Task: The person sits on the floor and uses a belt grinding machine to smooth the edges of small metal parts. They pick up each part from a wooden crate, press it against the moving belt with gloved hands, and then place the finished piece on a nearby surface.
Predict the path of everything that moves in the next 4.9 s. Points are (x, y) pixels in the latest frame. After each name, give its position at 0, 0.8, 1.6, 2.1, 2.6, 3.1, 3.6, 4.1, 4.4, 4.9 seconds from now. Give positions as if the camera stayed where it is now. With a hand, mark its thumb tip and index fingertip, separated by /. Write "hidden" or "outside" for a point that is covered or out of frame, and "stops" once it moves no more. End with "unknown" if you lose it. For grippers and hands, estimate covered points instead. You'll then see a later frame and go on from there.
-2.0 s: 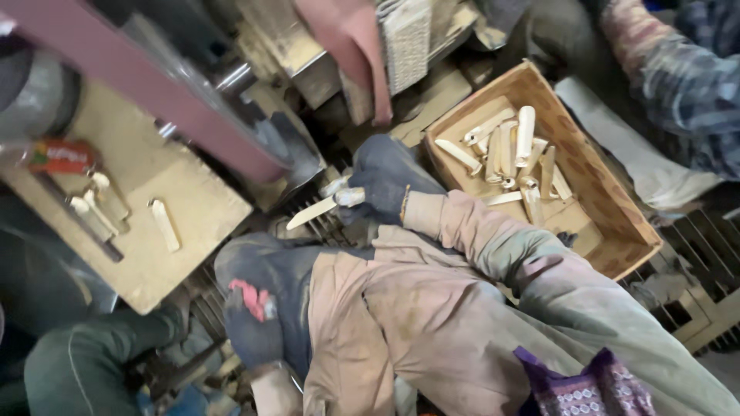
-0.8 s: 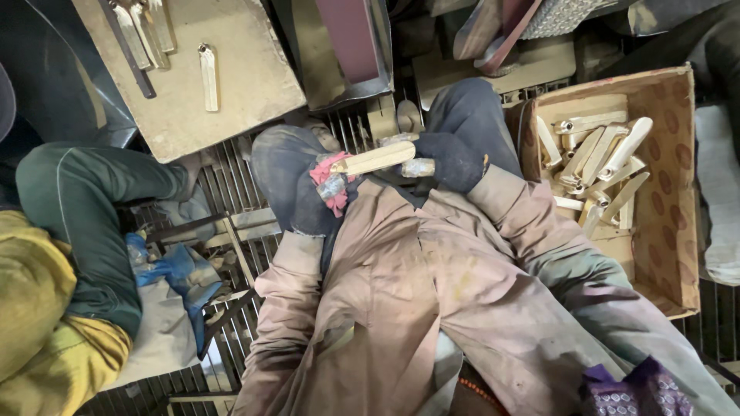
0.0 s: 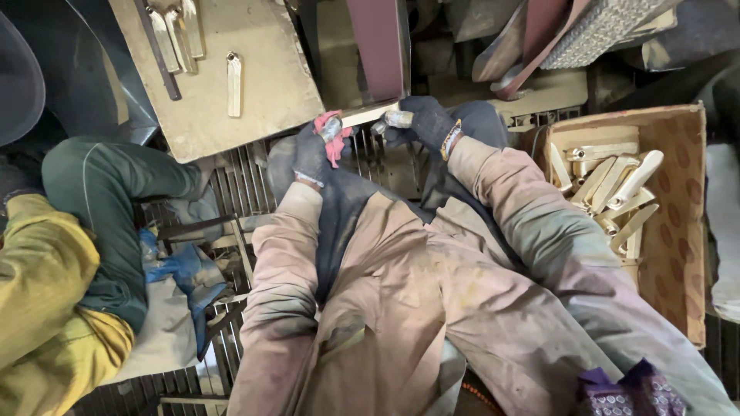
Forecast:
brass lever handle: (368, 114) (363, 112) (384, 106) (390, 103) (383, 146) (362, 113) (363, 113) (363, 109) (366, 106) (371, 107)
left hand: (332, 123)/(338, 110) (333, 119)/(339, 110) (351, 116)/(352, 111) (359, 109)/(363, 110) (338, 159)/(350, 141) (329, 122)/(334, 107) (331, 120)/(338, 111) (333, 116)/(338, 108) (333, 117)/(339, 105) (339, 114)/(345, 105)
right hand: (391, 113)/(385, 115) (385, 106)/(381, 109) (402, 101)/(397, 101) (412, 104)/(406, 105) (410, 159)/(403, 150) (383, 113)/(378, 112) (379, 109)/(376, 112) (379, 104)/(377, 108) (384, 109)/(382, 111) (387, 107)/(384, 108)

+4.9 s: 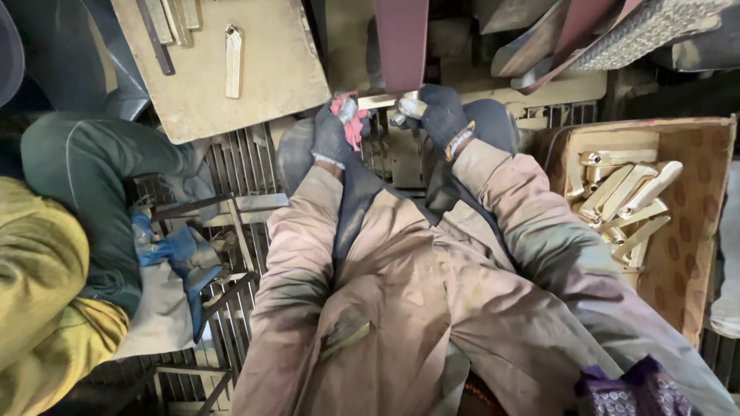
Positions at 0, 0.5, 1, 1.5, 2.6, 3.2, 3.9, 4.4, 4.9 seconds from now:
brass lever handle: (384, 99) (384, 99) (387, 99) (395, 98) (414, 165) (414, 103) (416, 95) (414, 93) (409, 99)
left hand: (348, 103)/(355, 93) (350, 100)/(356, 92) (349, 102)/(352, 92) (354, 105)/(360, 92) (371, 185)/(377, 157) (377, 111)/(379, 97) (381, 100)/(381, 80) (379, 106)/(379, 89) (375, 107)/(379, 89)
right hand: (404, 103)/(399, 104) (407, 105)/(403, 104) (408, 103)/(404, 100) (416, 103)/(411, 103) (438, 183)/(431, 152) (438, 105)/(435, 96) (437, 93)/(432, 92) (435, 96)/(430, 88) (433, 97)/(428, 94)

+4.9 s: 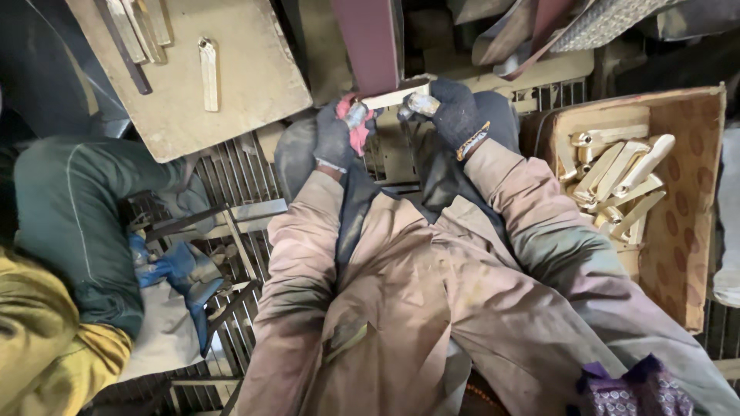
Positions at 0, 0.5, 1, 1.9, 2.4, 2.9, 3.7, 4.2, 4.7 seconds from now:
brass lever handle: (393, 97) (392, 94) (390, 96) (392, 158) (392, 89) (395, 87) (399, 86) (388, 91) (378, 95)
left hand: (360, 107)/(363, 88) (357, 109)/(358, 88) (355, 105)/(353, 87) (355, 185)/(351, 156) (353, 101)/(356, 86) (356, 102)/(355, 89) (364, 105)/(364, 84) (351, 102)/(353, 87) (345, 109)/(344, 93)
right hand: (415, 94)/(410, 91) (408, 92)/(402, 86) (410, 95)/(405, 88) (420, 175)/(416, 147) (416, 95)/(410, 92) (416, 89)/(411, 86) (418, 88)/(413, 88) (408, 95)/(401, 85) (398, 98)/(394, 98)

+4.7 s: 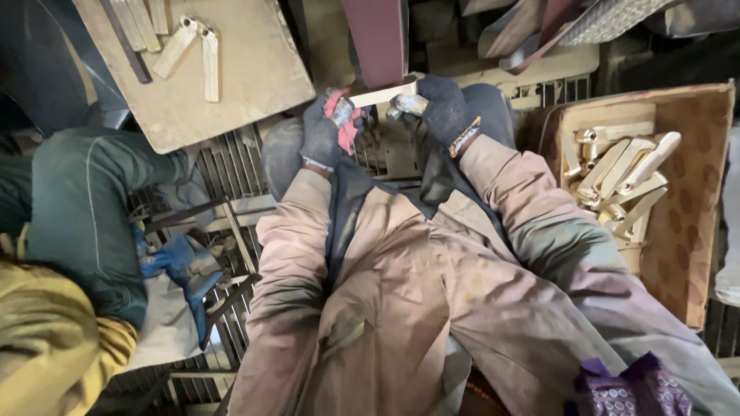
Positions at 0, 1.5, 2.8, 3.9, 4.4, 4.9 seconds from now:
brass lever handle: (380, 95) (395, 146) (403, 149) (358, 102) (403, 137) (511, 158)
left hand: (347, 108)/(347, 92) (359, 177)/(366, 157) (376, 192)/(374, 167) (318, 112)/(322, 101) (372, 174)/(370, 149) (388, 177)/(400, 160)
right hand: (401, 99)/(396, 98) (424, 137)/(425, 126) (431, 141)/(433, 123) (382, 105)/(378, 103) (439, 118)/(451, 120) (586, 144)/(556, 122)

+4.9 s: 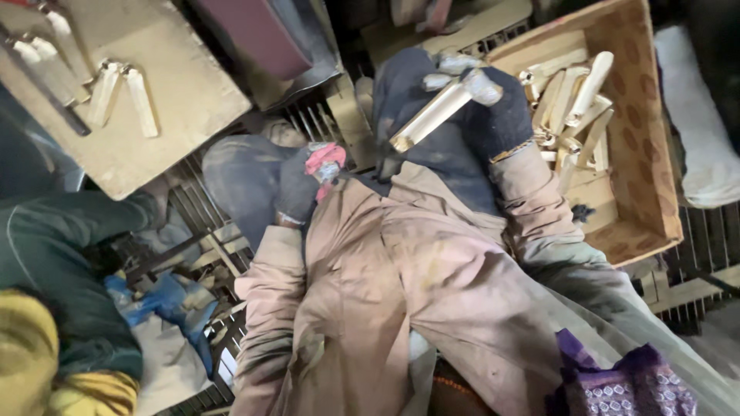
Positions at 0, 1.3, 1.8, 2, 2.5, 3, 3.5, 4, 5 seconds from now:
brass lever handle: (432, 114) (585, 105) (585, 105) (585, 105) (585, 105) (585, 105) hidden hidden hidden
brass lever handle: (140, 102) (140, 102) (140, 102) (140, 102) (142, 96) (171, 163) (310, 184) (334, 165) (290, 90)
left hand: (322, 164)/(331, 145) (320, 167)/(328, 153) (208, 161)/(215, 150) (168, 141)/(154, 136) (158, 127)/(147, 123) (163, 204)/(165, 198) (263, 213)/(291, 212) (305, 199)/(307, 172) (264, 111)/(266, 100)
right hand: (477, 79)/(450, 66) (386, 116)/(374, 84) (372, 103)/(364, 85) (371, 100)/(366, 85) (362, 97)/(357, 84) (368, 99)/(368, 87) (339, 183)/(309, 144) (363, 166)/(351, 155) (304, 81)/(302, 89)

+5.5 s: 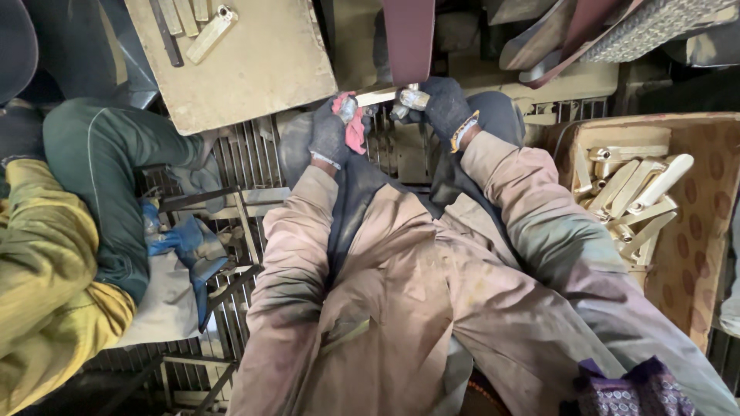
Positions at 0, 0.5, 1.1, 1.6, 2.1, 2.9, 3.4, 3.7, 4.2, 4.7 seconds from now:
brass lever handle: (384, 95) (391, 92) (402, 89) (414, 87) (419, 107) (387, 110) (383, 95) (386, 92) (388, 91) (394, 90)
left hand: (349, 104)/(353, 94) (355, 100)/(358, 87) (362, 102)/(364, 86) (374, 98)/(377, 81) (376, 117)/(383, 104) (350, 119)/(353, 99) (344, 101)/(350, 91) (348, 102)/(352, 91) (354, 100)/(356, 85) (357, 99)/(361, 86)
right hand: (406, 92)/(402, 99) (410, 92)/(408, 98) (418, 93)/(416, 97) (425, 95)/(423, 94) (440, 110)/(444, 94) (409, 117)/(405, 108) (401, 101)/(401, 107) (403, 98)/(401, 102) (407, 96)/(405, 100) (411, 94)/(408, 97)

